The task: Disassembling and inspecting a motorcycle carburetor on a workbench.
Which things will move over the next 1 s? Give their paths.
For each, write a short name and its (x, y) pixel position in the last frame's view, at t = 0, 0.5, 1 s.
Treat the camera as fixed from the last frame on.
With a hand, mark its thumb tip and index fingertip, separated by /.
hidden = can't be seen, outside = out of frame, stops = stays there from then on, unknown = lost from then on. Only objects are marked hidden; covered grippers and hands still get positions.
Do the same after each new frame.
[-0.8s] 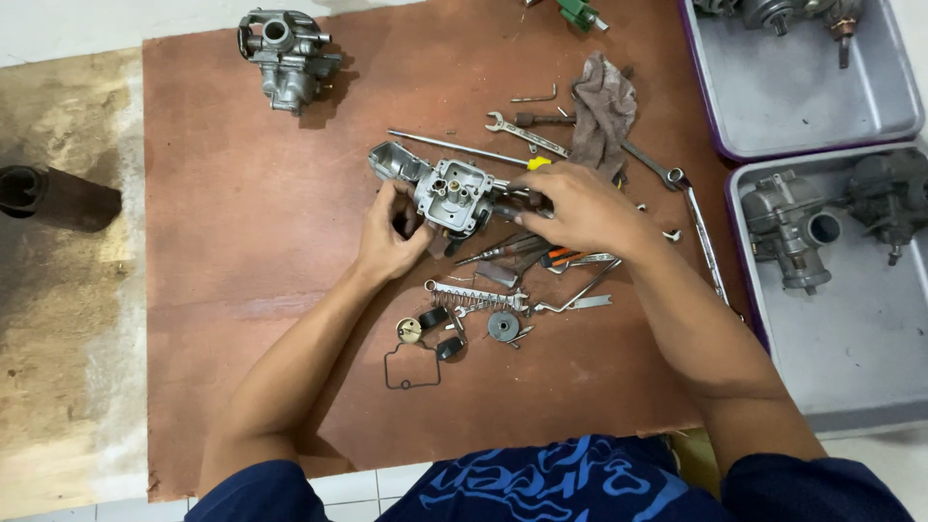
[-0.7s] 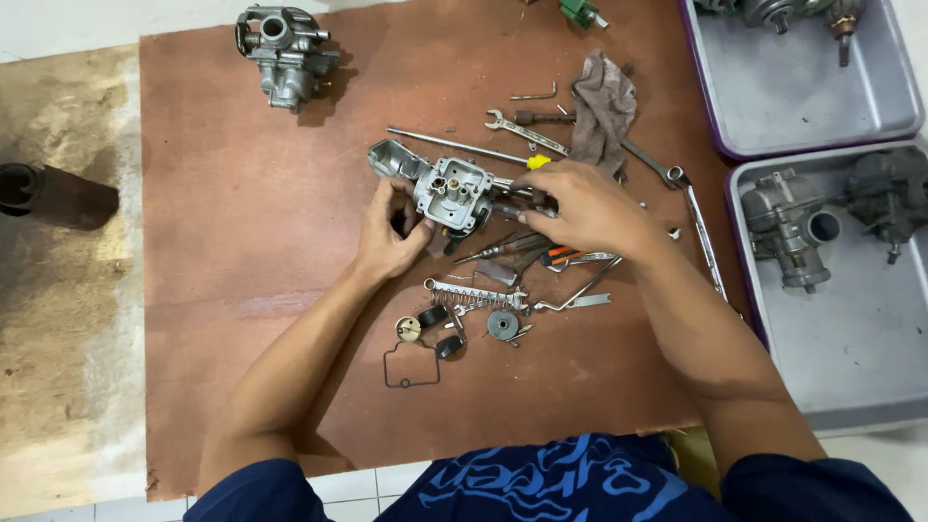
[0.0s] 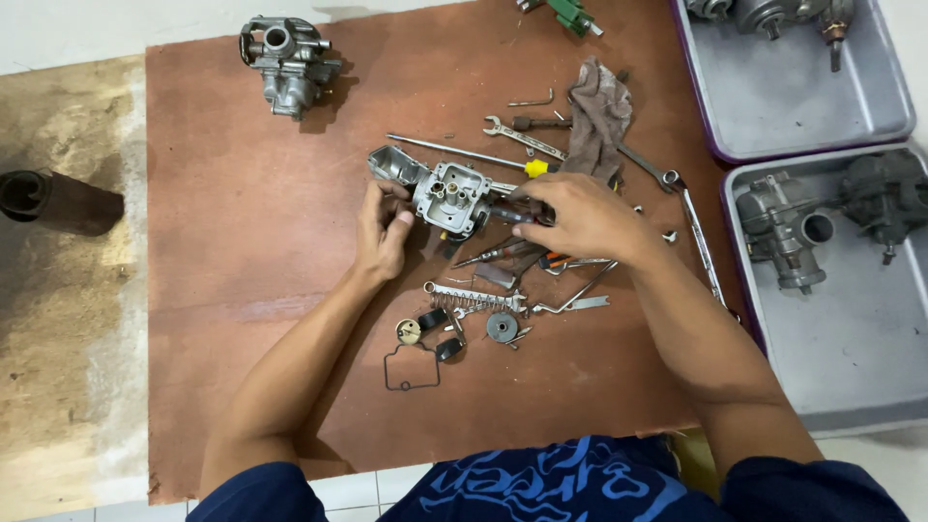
left hand: (409, 209)/(406, 190) (377, 192)/(390, 235) (374, 186)/(382, 231)

